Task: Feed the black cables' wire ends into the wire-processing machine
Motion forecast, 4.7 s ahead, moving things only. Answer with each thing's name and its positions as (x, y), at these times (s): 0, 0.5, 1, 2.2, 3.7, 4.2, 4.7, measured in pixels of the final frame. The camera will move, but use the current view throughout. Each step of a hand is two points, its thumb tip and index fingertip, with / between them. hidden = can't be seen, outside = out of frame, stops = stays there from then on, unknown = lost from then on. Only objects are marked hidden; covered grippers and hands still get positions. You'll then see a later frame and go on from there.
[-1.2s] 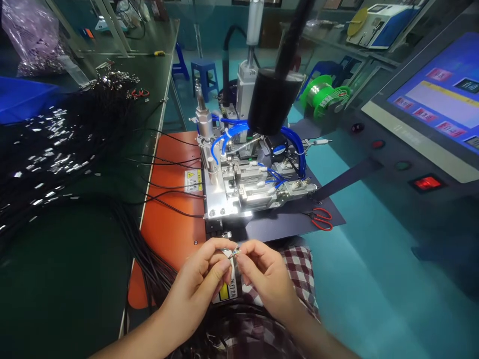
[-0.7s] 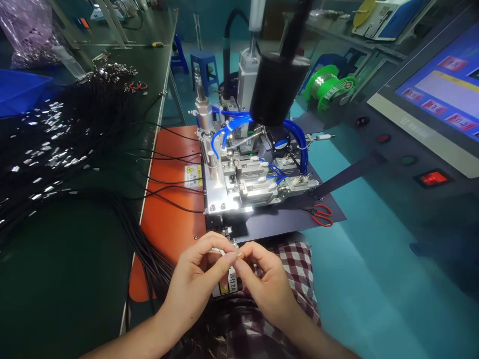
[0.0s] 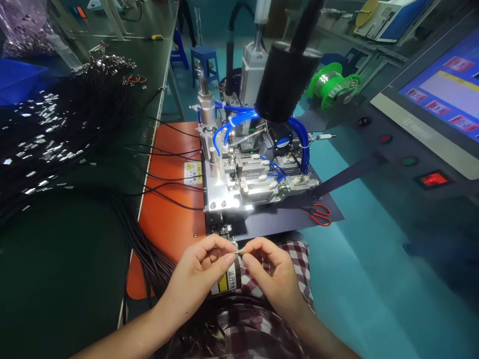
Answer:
black cable with thin colored wire ends: (237, 252) (237, 254) (234, 255) (242, 267) (239, 255) stops
left hand: (239, 255)/(236, 256) (241, 256)/(236, 257) (239, 255)/(235, 256) (247, 269)/(245, 271) (242, 255)/(237, 261) (240, 252)/(235, 258) (239, 254)/(235, 256)
right hand: (243, 255)/(241, 259) (241, 254)/(242, 256) (238, 253)/(240, 257) (251, 262)/(252, 271) (248, 258)/(250, 267) (249, 259)/(247, 261) (243, 254)/(245, 260)

